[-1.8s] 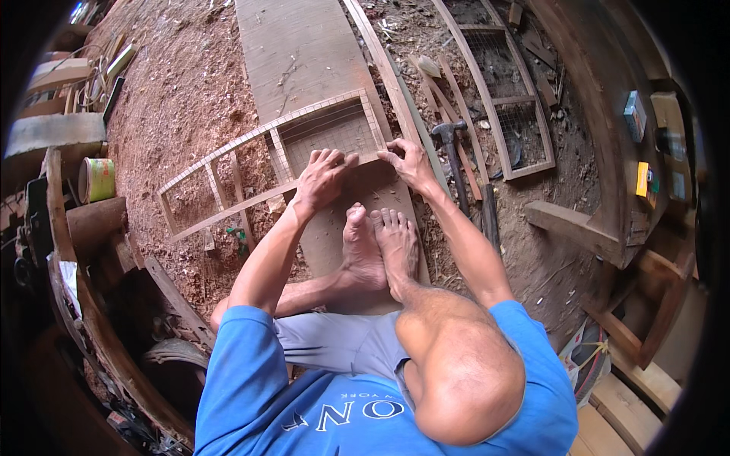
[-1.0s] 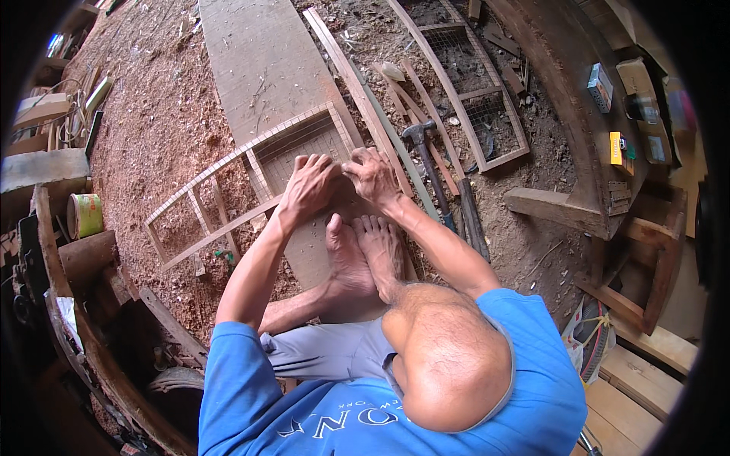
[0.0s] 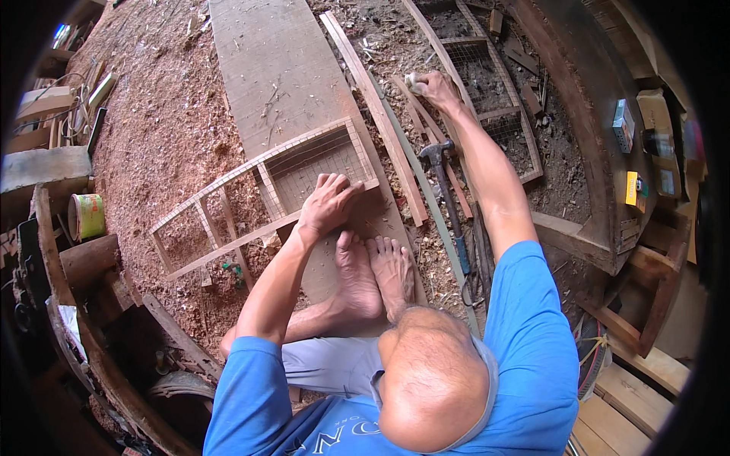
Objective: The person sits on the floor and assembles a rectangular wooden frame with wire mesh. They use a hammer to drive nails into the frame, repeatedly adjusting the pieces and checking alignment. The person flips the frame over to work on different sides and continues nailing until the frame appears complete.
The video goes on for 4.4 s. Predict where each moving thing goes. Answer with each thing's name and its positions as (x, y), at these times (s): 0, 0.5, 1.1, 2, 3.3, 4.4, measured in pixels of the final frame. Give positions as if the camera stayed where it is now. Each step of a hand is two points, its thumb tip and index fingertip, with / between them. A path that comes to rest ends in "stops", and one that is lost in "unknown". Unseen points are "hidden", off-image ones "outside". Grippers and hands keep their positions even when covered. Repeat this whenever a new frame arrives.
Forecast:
light wooden frame with wire mesh: (263, 195) (264, 196) (255, 198) (247, 200) stops
left hand: (354, 199)/(361, 187) (355, 198)/(360, 186) (351, 199)/(361, 183) (360, 191)/(365, 171) (373, 188)/(376, 175) (372, 188)/(370, 178)
right hand: (416, 83)/(411, 86) (412, 72)/(415, 78) (385, 172)/(386, 168) (371, 186)/(367, 184) (386, 171)/(391, 168) (377, 176)/(377, 171)

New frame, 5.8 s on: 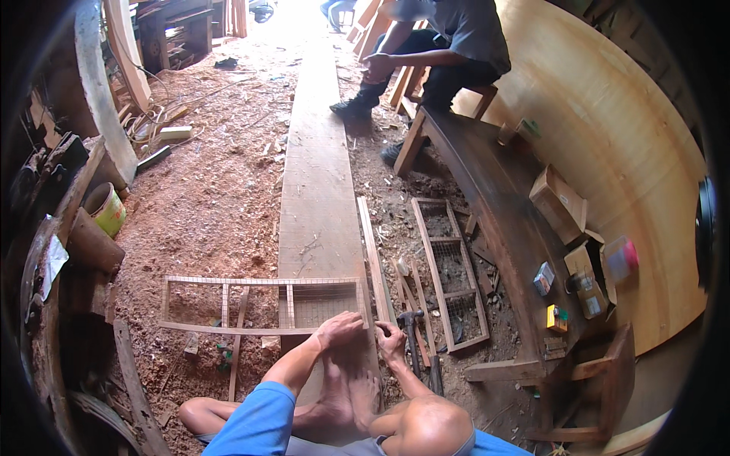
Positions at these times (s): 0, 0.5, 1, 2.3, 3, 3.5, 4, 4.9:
light wooden frame with wire mesh: (262, 306) (260, 306) (261, 306) (262, 307) (261, 307) (261, 306) (263, 308) (278, 307)
right hand: (378, 326)/(378, 322) (388, 320)/(389, 317) (374, 327)/(375, 326) (376, 330)/(377, 329) (368, 326)/(369, 323) (367, 325)/(366, 322) (374, 336)/(365, 326) (415, 369)/(423, 365)

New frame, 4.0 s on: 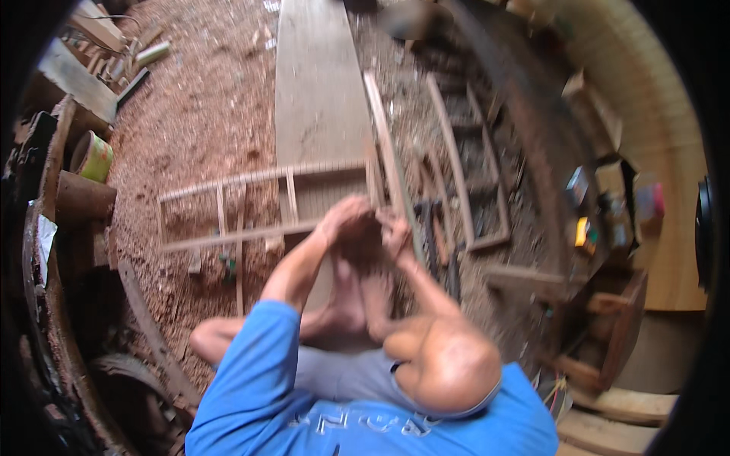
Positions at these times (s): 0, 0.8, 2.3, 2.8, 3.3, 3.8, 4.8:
claw hammer: (430, 229) (425, 234) (400, 241) (407, 240) (405, 236) (394, 239) (398, 236)
left hand: (365, 222)/(368, 213) (380, 219)/(382, 216) (367, 219)/(369, 214) (370, 224)/(374, 211) (366, 219)/(376, 194) (368, 221)/(378, 192) (366, 220)/(378, 189)
right hand: (387, 227)/(378, 216) (431, 266)/(440, 261) (408, 266)/(415, 247) (411, 268)/(417, 252) (405, 269)/(412, 249) (401, 264)/(407, 245) (407, 262)/(413, 243)

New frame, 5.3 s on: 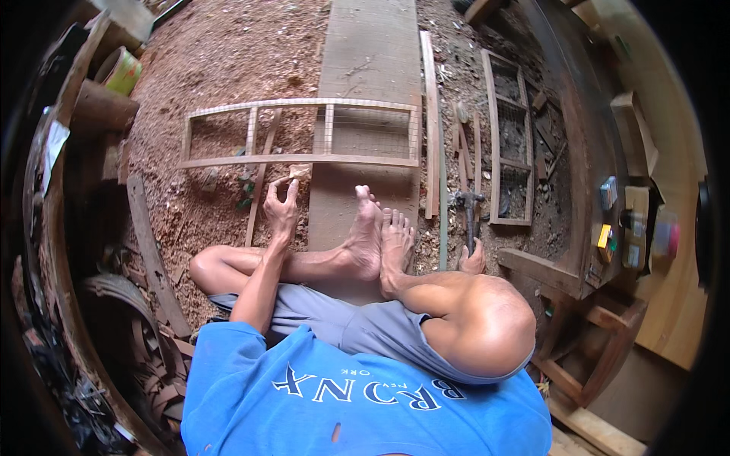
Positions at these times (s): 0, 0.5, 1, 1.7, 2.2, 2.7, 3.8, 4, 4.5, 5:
light wooden frame with wire mesh: (299, 131) (292, 124) (331, 109) (355, 107) stops
small clear plastic bag of nails: (462, 112) (462, 112) hidden hidden hidden hidden (475, 181) stops
left hand: (298, 179)/(290, 176) (278, 142)/(276, 146) (326, 118)/(322, 122) (342, 129)/(342, 130) (341, 130)/(334, 145) (416, 267)/(420, 261) (428, 287)/(431, 283) (432, 289)/(435, 286) (440, 300)/(442, 296) (445, 296)/(446, 292)
right hand: (477, 244)/(487, 240) (415, 144)/(419, 141) (460, 132)/(455, 130) (462, 148)/(464, 139) (469, 141)/(473, 137) (469, 117)/(470, 119) (479, 181)/(478, 182) (477, 182)/(476, 183) (474, 189)/(476, 189) (479, 182)/(480, 183)

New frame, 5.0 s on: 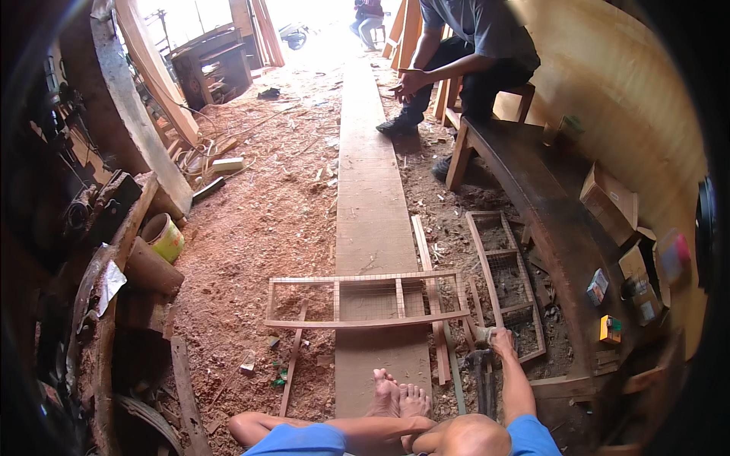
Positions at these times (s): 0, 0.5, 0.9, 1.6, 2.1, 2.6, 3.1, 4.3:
left hand: (468, 442)/(470, 438) (479, 433)/(480, 430) (482, 437)/(483, 434) (484, 441)/(484, 438) (477, 438)/(476, 436) (410, 348)/(418, 346) (396, 357)/(398, 355) (387, 371)/(391, 366)
right hand: (489, 335)/(491, 335) (496, 332)/(498, 331) (496, 329)/(498, 327) (496, 328)/(497, 326) (497, 326)/(499, 327) (427, 348)/(428, 348) (399, 359)/(400, 357) (397, 371)/(399, 369)

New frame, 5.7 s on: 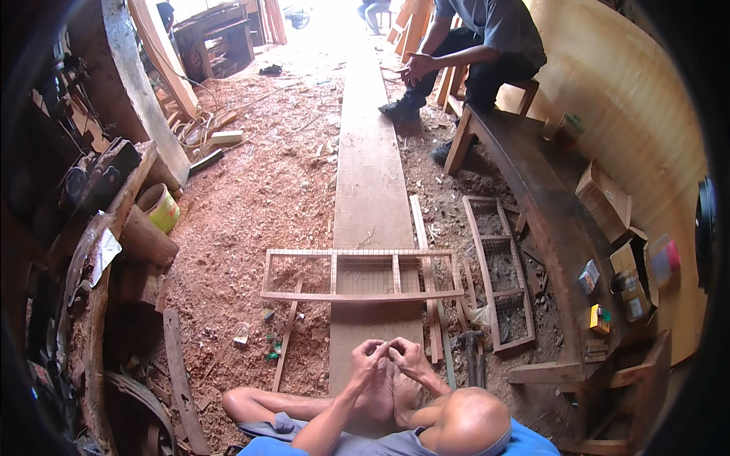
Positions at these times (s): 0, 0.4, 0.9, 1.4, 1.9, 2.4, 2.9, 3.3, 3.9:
claw hammer: (471, 358) (471, 358) (472, 355) (474, 355) (438, 327) (426, 329) (434, 322) (435, 325) (427, 315)
left hand: (386, 345)/(386, 343) (377, 317)/(375, 317) (397, 292)/(394, 291) (396, 295)/(396, 294) stops
right hand: (389, 348)/(388, 346) (435, 360)/(440, 351) (465, 379)/(480, 370) (471, 372)/(480, 372) (437, 353)/(438, 353) (421, 356)/(428, 350) (427, 433)/(429, 407) (436, 352)/(436, 354) (428, 340)/(434, 333)

